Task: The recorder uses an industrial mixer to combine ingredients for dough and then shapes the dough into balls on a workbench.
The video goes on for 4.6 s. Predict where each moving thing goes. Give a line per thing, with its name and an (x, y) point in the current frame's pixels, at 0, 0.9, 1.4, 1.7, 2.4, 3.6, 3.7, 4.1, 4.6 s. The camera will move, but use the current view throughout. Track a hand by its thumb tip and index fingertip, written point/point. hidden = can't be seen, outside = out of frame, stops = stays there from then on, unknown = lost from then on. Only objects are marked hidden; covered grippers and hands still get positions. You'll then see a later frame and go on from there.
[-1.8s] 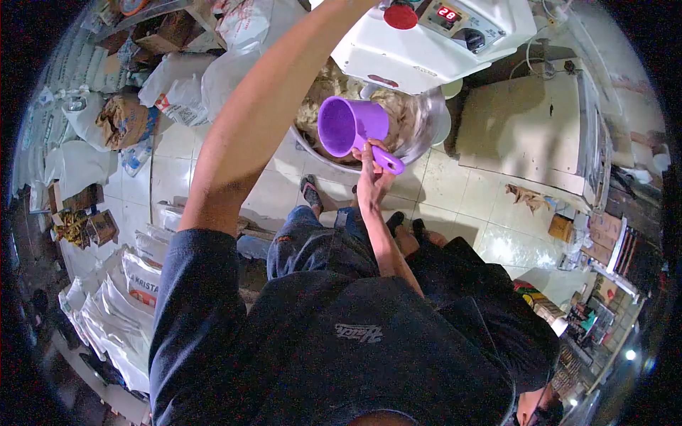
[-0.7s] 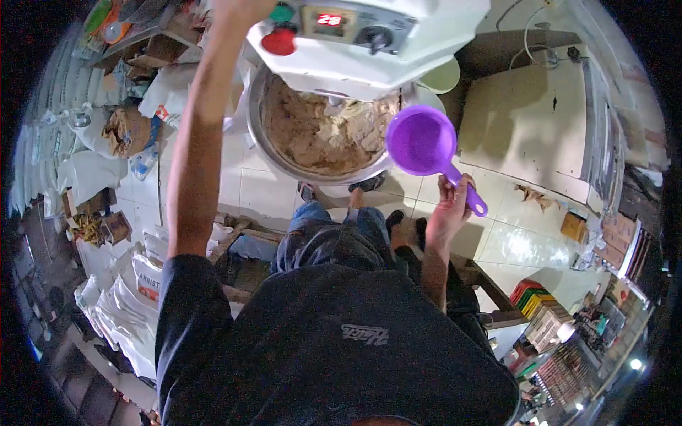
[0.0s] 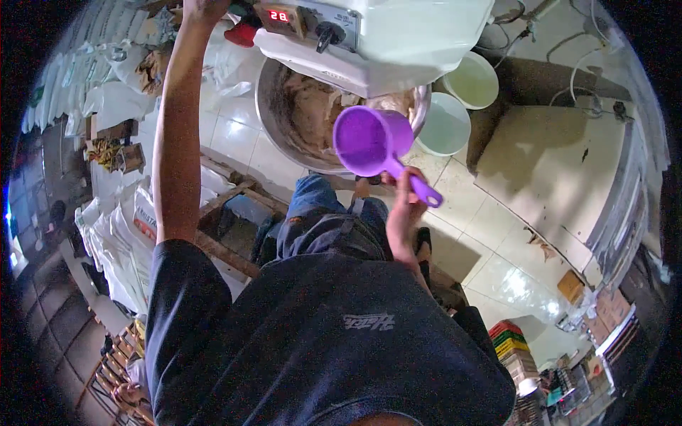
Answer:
purple plastic water scoop: (374, 143) (439, 134) hidden hidden hidden hidden hidden hidden hidden
white plastic dough scraper: hidden outside outside outside outside (337, 172) (336, 171) (329, 167) (321, 162)
left hand: outside outside outside (306, 18)/outside (311, 14)/outside outside outside outside outside
right hand: (404, 175)/(405, 169) (451, 139)/(454, 137) (379, 144)/(393, 143) (446, 60)/(482, 73) outside (337, 172)/(350, 181) (336, 172)/(349, 180) (329, 168)/(340, 176) (319, 162)/(333, 169)

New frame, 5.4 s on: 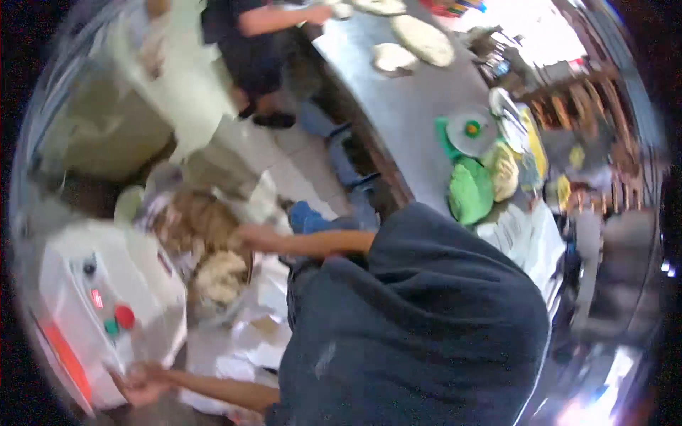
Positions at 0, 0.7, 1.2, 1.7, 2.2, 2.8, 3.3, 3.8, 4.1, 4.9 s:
white plastic dough scraper: (239, 241) (244, 260) (270, 236) (267, 284) (230, 317) (204, 206) (248, 269) (214, 233) (212, 251) (212, 254)
left hand: (123, 373)/(112, 367) (136, 395)/(126, 390) (124, 369)/(119, 370) (137, 380)/(128, 383) (141, 393)/(132, 387) (146, 394)/(140, 391) (134, 368)/(126, 382) (132, 378)/(121, 373) (130, 376)/(114, 374) (123, 379)/(112, 369)
right hand: (245, 248)/(237, 239) (251, 264)/(242, 261) (264, 227)/(261, 227) (259, 287)/(256, 289) (218, 313)/(213, 307) (212, 220)/(205, 214) (230, 257)/(229, 253) (214, 240)/(218, 225) (211, 250)/(205, 240) (209, 253)/(208, 250)

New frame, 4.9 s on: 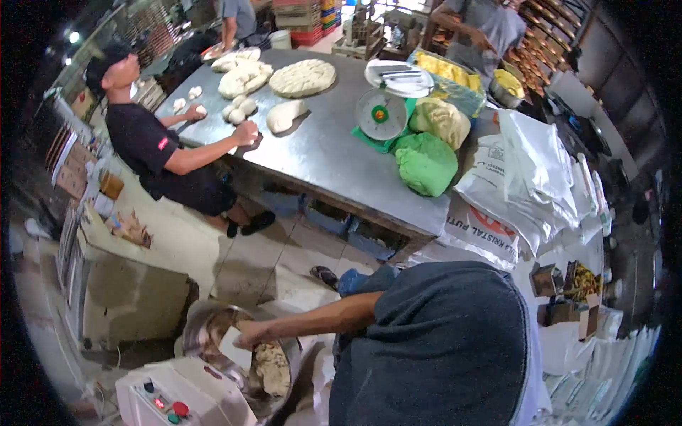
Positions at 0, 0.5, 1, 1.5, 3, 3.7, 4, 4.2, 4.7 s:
white plastic dough scraper: (237, 347) (243, 353) (245, 351) (246, 353) (240, 351) (243, 352) (244, 353) (245, 360) (250, 360)
right hand: (237, 348)/(237, 346) (250, 356)/(253, 348) (249, 348)/(256, 343) (243, 350)/(256, 349) (235, 350)/(251, 347) (238, 350)/(249, 351) (238, 353)/(250, 353) (242, 360)/(251, 357) (247, 361)/(256, 355)

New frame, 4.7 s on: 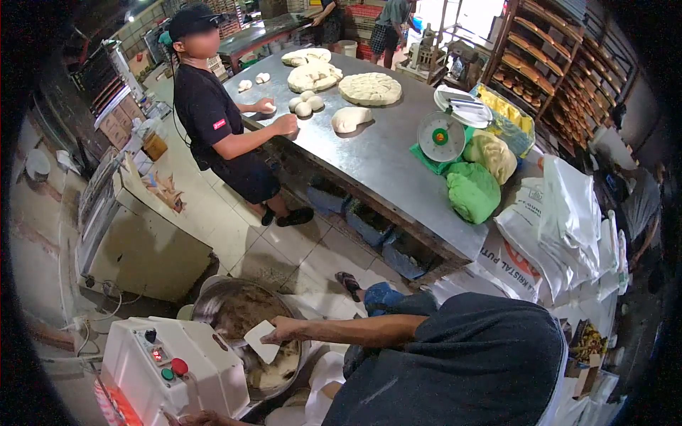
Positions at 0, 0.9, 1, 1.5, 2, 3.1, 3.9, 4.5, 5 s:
white plastic dough scraper: (262, 341) (266, 341) (266, 341) (267, 340) (267, 341) (263, 324) (262, 328) (268, 331) (262, 337)
left hand: (199, 423)/(171, 419) (195, 424)/(169, 421) (201, 424)/(167, 419) (167, 419)/(173, 415) outside/(171, 419) unknown
right hand: (259, 341)/(269, 338) (262, 340)/(271, 339) (263, 339)/(271, 339) (265, 341)/(272, 341) (265, 342)/(273, 340) (260, 324)/(267, 322) (263, 323)/(265, 324) (263, 332)/(274, 334) (261, 337)/(274, 340)

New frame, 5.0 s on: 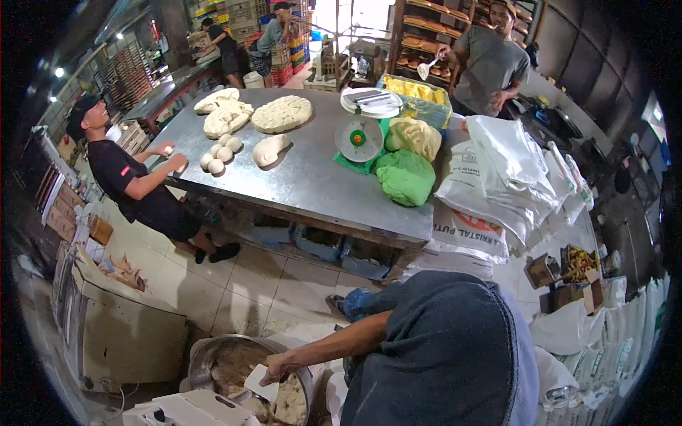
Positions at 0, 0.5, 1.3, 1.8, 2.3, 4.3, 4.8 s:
white plastic dough scraper: (261, 383) (280, 391) (270, 391) (254, 356) (258, 339) (303, 332) (331, 384)
right hand: (260, 383)/(273, 382) (273, 376)/(275, 382) (255, 379)/(253, 383) (266, 359)/(265, 342) (268, 339)/(256, 332) (297, 342)/(294, 340) (328, 381)/(326, 383)

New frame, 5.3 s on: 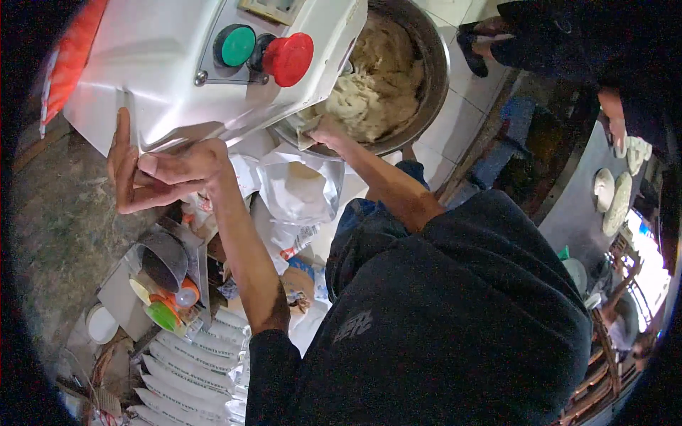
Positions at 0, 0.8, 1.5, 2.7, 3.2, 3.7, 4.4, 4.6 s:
white plastic dough scraper: (307, 137) (373, 138) (304, 138) (389, 94) (371, 138) (339, 127) (310, 142) (316, 136)
left hand: (154, 131)/(139, 136) (146, 127)/(140, 133) (143, 142)/(136, 144) (166, 109)/(141, 98) (168, 121)/(141, 110) (169, 84)/(140, 61) (167, 159)/(132, 130) (171, 139)/(143, 116)
right hand: (302, 134)/(306, 130) (374, 126)/(376, 122) (308, 139)/(309, 135) (388, 91)/(398, 70) (364, 134)/(368, 137) (332, 122)/(334, 126) (329, 137)/(326, 143) (317, 132)/(315, 137)

